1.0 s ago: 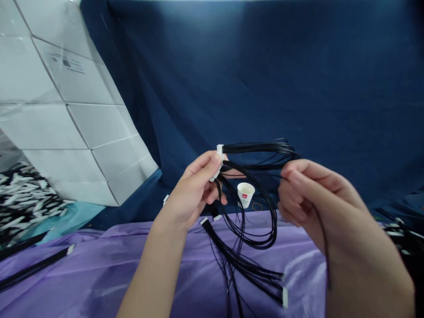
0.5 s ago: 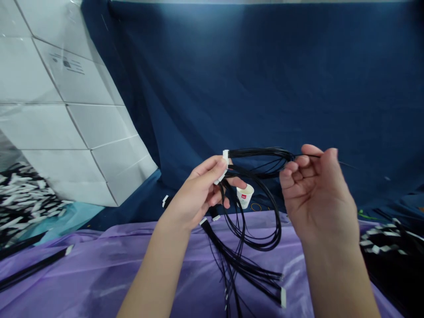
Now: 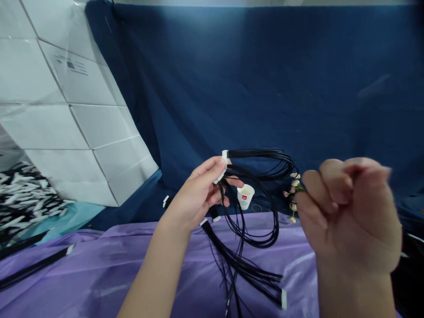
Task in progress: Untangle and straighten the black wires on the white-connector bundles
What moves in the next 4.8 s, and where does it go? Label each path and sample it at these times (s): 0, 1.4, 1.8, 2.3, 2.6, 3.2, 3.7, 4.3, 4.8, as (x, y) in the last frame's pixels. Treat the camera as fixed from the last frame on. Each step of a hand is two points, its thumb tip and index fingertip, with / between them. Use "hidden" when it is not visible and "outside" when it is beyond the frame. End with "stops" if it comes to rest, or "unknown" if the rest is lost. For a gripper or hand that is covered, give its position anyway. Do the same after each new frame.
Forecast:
looped black wire bundle with white connectors: (253, 178) (256, 179) (261, 184) (261, 187) (260, 188) (260, 191) (248, 170) (257, 168) (255, 168)
left hand: (227, 160)/(230, 168) (232, 161)/(232, 173) (241, 165)/(245, 177) (244, 166)/(246, 181) (245, 168)/(244, 184) (248, 171)/(248, 188) (211, 152)/(217, 159) (217, 153)/(224, 160) (222, 153)/(225, 161)
right hand: (362, 166)/(349, 169) (273, 182)/(278, 190) (269, 176)/(266, 182) (267, 178)/(265, 182) (265, 178)/(265, 182) (263, 178)/(263, 182) (288, 170)/(304, 157) (244, 188)/(242, 197) (267, 175)/(266, 179)

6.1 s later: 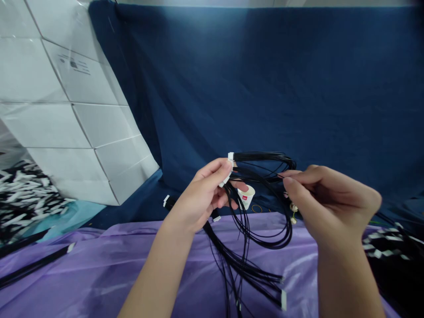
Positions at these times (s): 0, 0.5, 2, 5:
looped black wire bundle with white connectors: (260, 179) (259, 178) (258, 186) (236, 169)
left hand: (234, 161)/(235, 173) (233, 160)/(233, 174) (242, 165)/(243, 177) (209, 151)/(212, 157)
right hand: (284, 179)/(290, 195) (286, 185)/(295, 206) (273, 182)/(269, 180) (282, 216)/(278, 240)

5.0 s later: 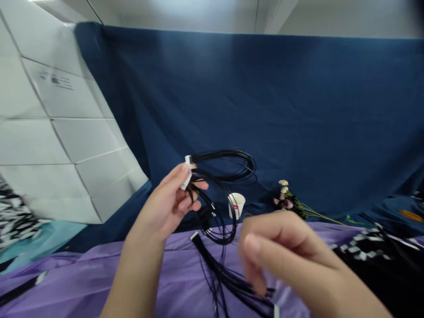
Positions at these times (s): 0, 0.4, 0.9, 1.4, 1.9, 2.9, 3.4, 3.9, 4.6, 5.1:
looped black wire bundle with white connectors: (217, 182) (227, 195) (230, 201) (235, 197) (239, 199) (237, 194) (232, 191) (229, 187) (234, 195) (234, 196)
left hand: (190, 165)/(194, 171) (198, 169)/(204, 176) (200, 171)/(206, 181) (202, 170)/(206, 181) (207, 171)/(211, 184) (217, 176)/(218, 188) (208, 173)/(209, 182) (205, 172)/(207, 181) (212, 176)/(214, 188) (212, 176)/(212, 190)
right hand: (255, 230)/(255, 254) (213, 195)/(203, 198) (209, 200)/(200, 201) (224, 199)/(216, 196) (224, 197)/(216, 195) (227, 192)/(232, 196) (276, 181)/(257, 175) (300, 163)/(295, 158) (249, 197)/(246, 204) (251, 197)/(249, 206)

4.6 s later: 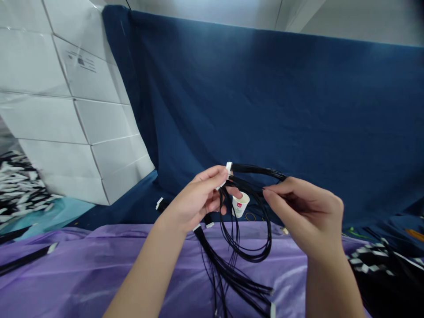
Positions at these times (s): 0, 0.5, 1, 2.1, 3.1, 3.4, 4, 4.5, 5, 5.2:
looped black wire bundle with white connectors: (252, 191) (252, 191) (253, 195) (257, 195) (252, 179) (255, 180) (242, 177) (242, 181) (248, 189) (248, 196)
left hand: (231, 170)/(231, 181) (230, 170)/(229, 183) (238, 173)/(235, 187) (238, 171)/(238, 185) (220, 163)/(223, 168) (221, 163)/(223, 171) (217, 160)/(218, 169) (219, 163)/(219, 174) (229, 166)/(229, 180) (233, 172)/(230, 186)
right hand: (267, 194)/(264, 200) (268, 194)/(266, 202) (263, 189)/(259, 194) (311, 185)/(265, 173) (235, 193)/(234, 203) (239, 192)/(234, 198) (271, 176)/(271, 180) (325, 169)/(319, 164) (315, 176)/(311, 185) (274, 189)/(274, 202)

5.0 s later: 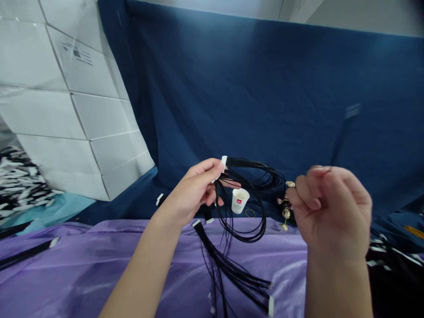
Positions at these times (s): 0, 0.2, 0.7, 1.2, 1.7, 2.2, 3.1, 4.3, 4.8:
looped black wire bundle with white connectors: (248, 185) (248, 192) (252, 192) (252, 192) (252, 192) (252, 191) (252, 190) (256, 193) (252, 176)
left hand: (228, 162)/(228, 176) (233, 167)/(230, 182) (234, 168)/(228, 182) (235, 168)/(229, 182) (235, 169)/(230, 183) (235, 168)/(230, 180) (237, 168)/(234, 182) (238, 169)/(236, 182) (216, 154)/(216, 167)
right hand: (317, 171)/(313, 180) (275, 185)/(274, 198) (266, 190)/(267, 204) (268, 190)/(269, 206) (267, 191)/(271, 205) (263, 191)/(262, 203) (265, 187)/(261, 195) (261, 184)/(260, 182) (272, 179)/(267, 190)

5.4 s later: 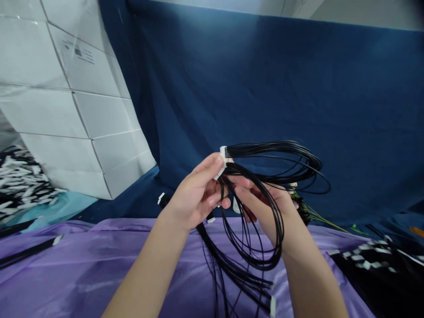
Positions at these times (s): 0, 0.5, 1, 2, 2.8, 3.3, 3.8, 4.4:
looped black wire bundle with white connectors: (260, 184) (264, 193) (265, 194) (251, 178) (260, 186) (259, 189) (258, 192) (256, 189)
left hand: (227, 157)/(226, 167) (233, 161)/(232, 173) (232, 161)/(231, 173) (222, 157)/(225, 166) (235, 163)/(236, 174) (234, 165)/(232, 178) (236, 166)/(231, 179) (231, 166)/(228, 177)
right hand: (233, 187)/(229, 191) (235, 186)/(227, 182) (236, 184)/(225, 181) (276, 203)/(265, 199) (303, 158)/(289, 163) (322, 171)/(292, 197) (297, 181)/(290, 169) (281, 178)/(278, 195)

